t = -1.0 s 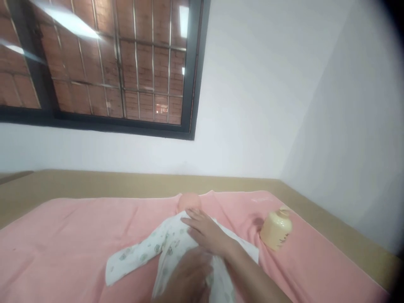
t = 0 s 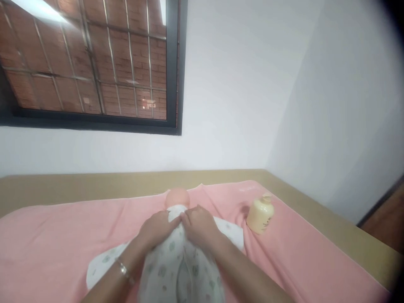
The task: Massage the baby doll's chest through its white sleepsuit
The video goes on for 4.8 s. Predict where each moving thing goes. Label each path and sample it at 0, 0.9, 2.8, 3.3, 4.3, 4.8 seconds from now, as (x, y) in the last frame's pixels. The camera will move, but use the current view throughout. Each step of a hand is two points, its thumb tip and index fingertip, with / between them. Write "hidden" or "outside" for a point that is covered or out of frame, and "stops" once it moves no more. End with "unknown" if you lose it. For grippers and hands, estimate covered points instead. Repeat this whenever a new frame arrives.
baby doll in white patterned sleepsuit: (181, 249) (182, 254) (180, 258) stops

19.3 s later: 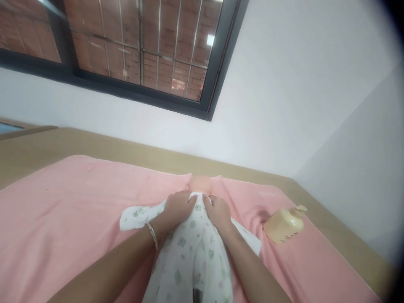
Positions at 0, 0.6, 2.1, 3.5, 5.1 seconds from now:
left hand: (195, 194)/(192, 203) (194, 200)/(194, 204) (193, 197)/(190, 204) (193, 197)/(191, 204) (231, 285)/(227, 272)
right hand: (205, 194)/(208, 209) (205, 194)/(207, 205) (207, 197)/(207, 209) (202, 200)/(205, 204) (233, 199)/(237, 173)

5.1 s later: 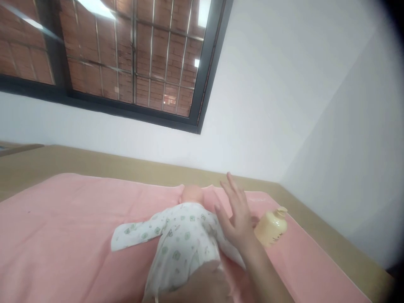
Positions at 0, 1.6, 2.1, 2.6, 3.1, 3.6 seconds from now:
baby doll in white patterned sleepsuit: (187, 243) (185, 247) (187, 246) (188, 248) (194, 248) (208, 243)
right hand: (219, 205)/(222, 181) (185, 230)/(184, 204) (182, 237)/(178, 216) (183, 232)/(179, 214) (183, 231)/(181, 212) (260, 184)/(258, 172)

